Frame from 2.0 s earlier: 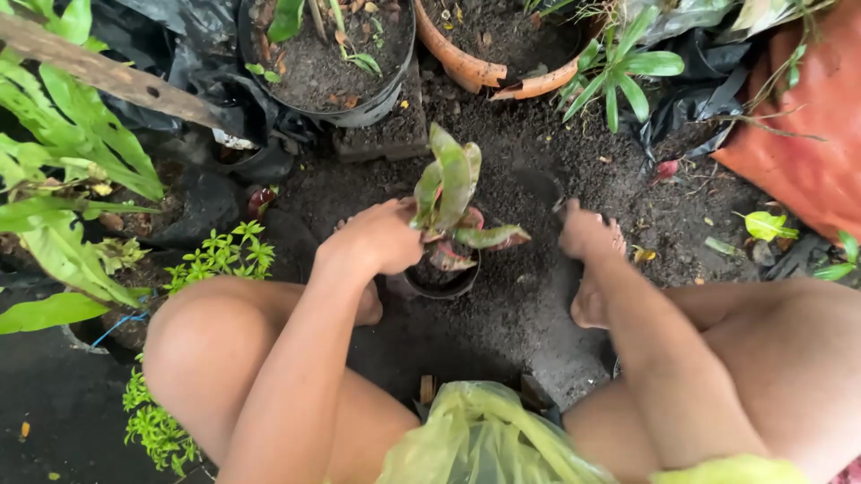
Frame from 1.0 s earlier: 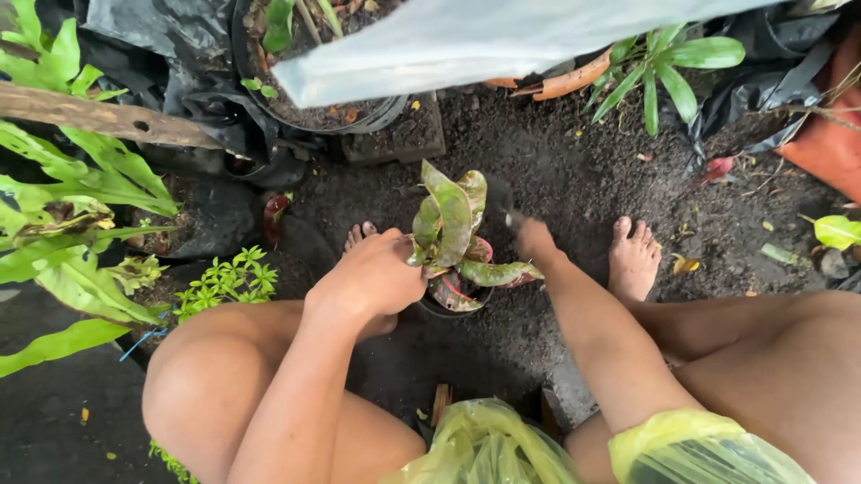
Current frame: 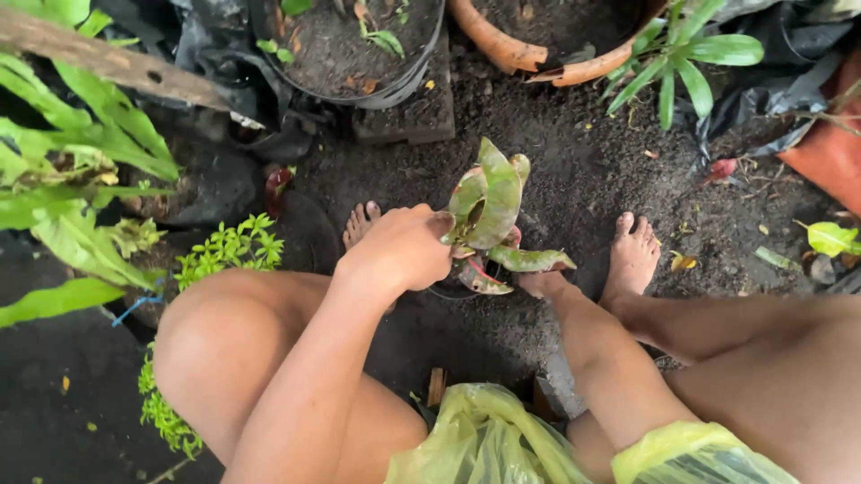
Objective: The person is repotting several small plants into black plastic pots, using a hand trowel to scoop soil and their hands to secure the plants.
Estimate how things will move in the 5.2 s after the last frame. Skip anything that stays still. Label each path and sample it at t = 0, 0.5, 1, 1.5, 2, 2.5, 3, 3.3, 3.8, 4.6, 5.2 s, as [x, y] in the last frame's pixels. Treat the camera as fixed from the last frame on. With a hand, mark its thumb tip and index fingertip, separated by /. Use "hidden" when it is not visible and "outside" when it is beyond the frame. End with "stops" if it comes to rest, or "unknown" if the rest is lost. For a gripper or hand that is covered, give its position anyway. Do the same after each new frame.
croton plant with green and red leaves: [491, 218] [533, 200] [540, 197] [532, 199] [516, 195] [489, 206] [497, 209] [500, 207] [493, 209] [532, 304] [531, 308]
metal hand trowel: [544, 231] [568, 219] [530, 274] [556, 269] [522, 256] [579, 225] [545, 285] [527, 361] [571, 223] [514, 130] [421, 168]
left hand: [429, 242]/[426, 258] [469, 236]/[465, 234] [473, 230]/[470, 227] [464, 236]/[465, 232] [450, 237]/[452, 234] [435, 243]/[433, 242] [442, 242]/[435, 249] [445, 241]/[441, 243] [434, 241]/[432, 243] [468, 289]/[470, 298] [479, 298]/[469, 305]
right hand: [537, 279]/[533, 264] [578, 256]/[587, 236] [580, 292]/[585, 279] [579, 295]/[605, 298] [525, 290]/[541, 279] [581, 253]/[595, 240] [575, 281]/[586, 281] [499, 370]/[511, 370] [576, 258]/[595, 242] [518, 181]/[521, 147] [465, 191]/[441, 161]

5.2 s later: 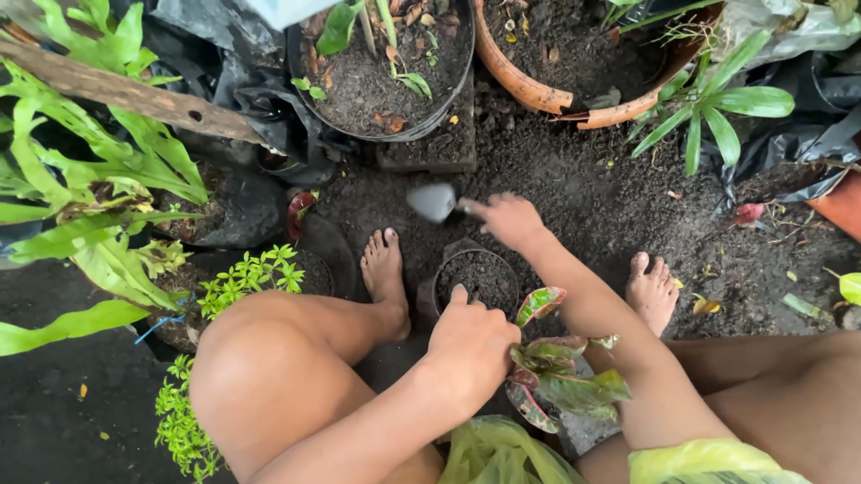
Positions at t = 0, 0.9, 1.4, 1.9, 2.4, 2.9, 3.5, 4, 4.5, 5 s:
croton plant with green and red leaves: [558, 366] [544, 335] [527, 277] [527, 258] [563, 242] [569, 247] [568, 252] stops
metal hand trowel: [444, 204] [526, 238] [559, 273] [559, 290] [626, 321] [510, 353] [491, 355] [506, 355] [507, 374] [524, 360]
left hand: [504, 351]/[493, 357] [482, 340]/[485, 343] [474, 298]/[467, 307] [483, 283]/[481, 288] [494, 273]/[501, 260] [500, 280]/[494, 275] [502, 281]/[494, 279] [501, 284]/[495, 279] [501, 282]/[492, 282] [501, 281]/[489, 288]
right hand: [487, 229]/[464, 199] [548, 254]/[549, 256] [558, 309]/[560, 314] [564, 315]/[569, 320] [669, 346]/[706, 356] [541, 376]/[569, 385] [512, 381]/[527, 395] [528, 375]/[547, 408] [535, 411]/[551, 424] [551, 393]/[577, 414]

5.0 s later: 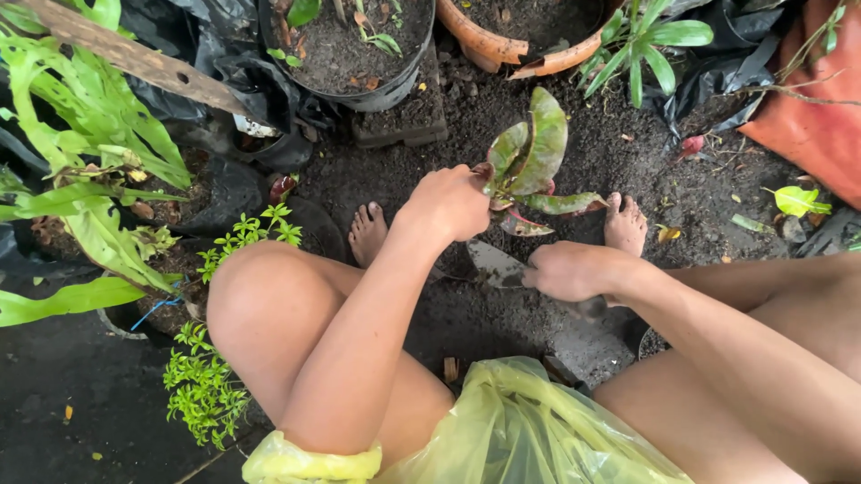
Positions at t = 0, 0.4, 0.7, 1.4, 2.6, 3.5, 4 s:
croton plant with green and red leaves: [530, 164] [516, 169] [496, 181] [492, 180] [542, 157] [545, 159] [539, 291]
metal hand trowel: [509, 270] [573, 221] [559, 200] [508, 214] [519, 243] [510, 256] [477, 188]
left hand: [478, 199]/[468, 211] [469, 198]/[466, 208] [457, 208]/[452, 220] [456, 209]/[444, 227] [494, 204]/[484, 203] [489, 202]/[483, 205] [492, 285]/[492, 270]
right hand: [537, 292]/[562, 308] [609, 228]/[622, 246] [578, 231]/[587, 211] [490, 233]/[492, 240] [543, 260]/[542, 251] [557, 268]/[551, 263] [525, 208]/[517, 190]

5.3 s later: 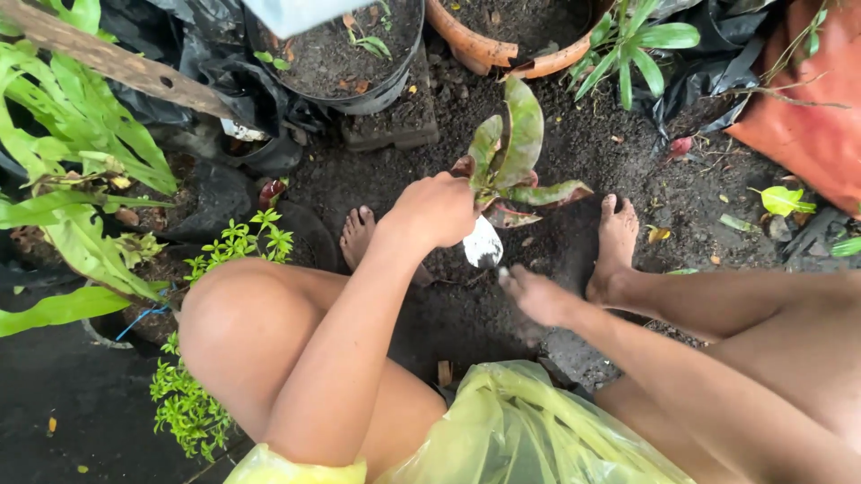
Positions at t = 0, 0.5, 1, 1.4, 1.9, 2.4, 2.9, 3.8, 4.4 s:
croton plant with green and red leaves: [513, 159] [527, 153] [523, 156] [527, 156] [530, 155] [528, 158] [531, 154] [523, 165] [515, 173]
metal hand trowel: [488, 251] [503, 279] [464, 277] [442, 279] [437, 281] [434, 281] [484, 278] [476, 216] [471, 173]
right hand: [505, 279]/[510, 295] [555, 293]/[563, 290] [484, 301]/[495, 305] [434, 294]/[438, 306] [421, 294]/[438, 307] [418, 291]/[426, 309] [522, 311]/[536, 306] [507, 215]/[507, 209] [517, 223]/[514, 216]

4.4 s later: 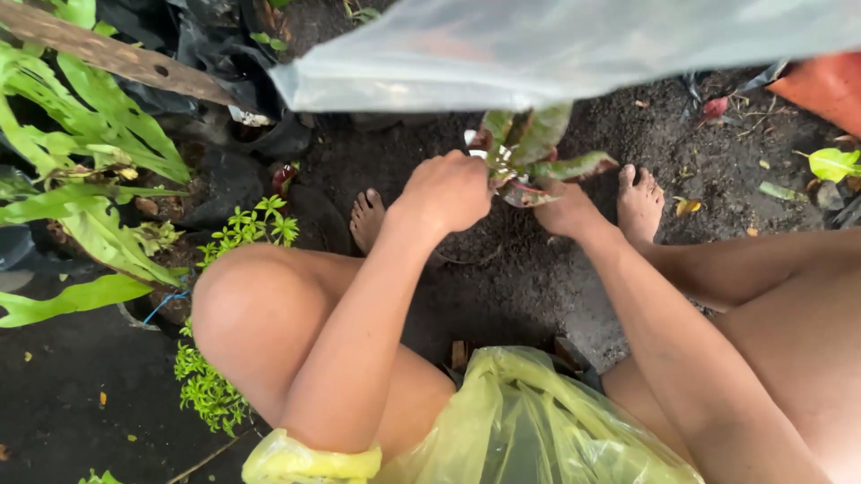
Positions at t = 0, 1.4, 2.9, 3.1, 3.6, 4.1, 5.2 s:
croton plant with green and red leaves: [527, 151] [498, 154] [858, 174] [839, 176] [854, 191] stops
small black plastic pot: [465, 241] [479, 237] [758, 235] [735, 233] [778, 239] stops
metal hand trowel: [484, 151] [529, 203] stops
bushy plant with small lime-green leaves: [210, 386] [210, 386] [210, 386] [210, 386] [210, 386] [210, 386] [220, 350]
left hand: [478, 187]/[467, 190] [426, 210]/[426, 228] [686, 189]/[654, 189] [662, 200]/[638, 190] [734, 140]/[703, 127] [365, 177]/[376, 172] [301, 381]/[304, 384]
right hand: [535, 200]/[531, 192] [501, 229]/[493, 234] [752, 239]/[728, 249] [728, 242]/[720, 251] [691, 223]/[656, 230] [746, 41]/[716, 36] [330, 325]/[337, 312]

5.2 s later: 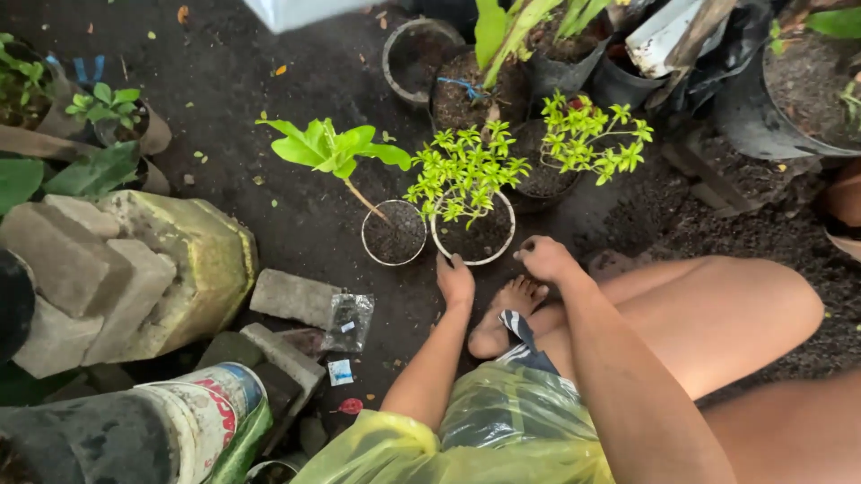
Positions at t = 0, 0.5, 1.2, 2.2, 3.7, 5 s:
white ribbed pot: [474, 227] [480, 241] [524, 212] outside outside outside
bushy plant with small lime-green leaves: [465, 172] [498, 192] [596, 147] outside outside outside
left hand: [454, 252]/[440, 251] [459, 259]/[446, 256] [489, 239]/[472, 220] outside/[848, 265] outside outside
right hand: [522, 253]/[525, 250] [514, 251]/[526, 232] [586, 215]/[574, 203] outside outside outside

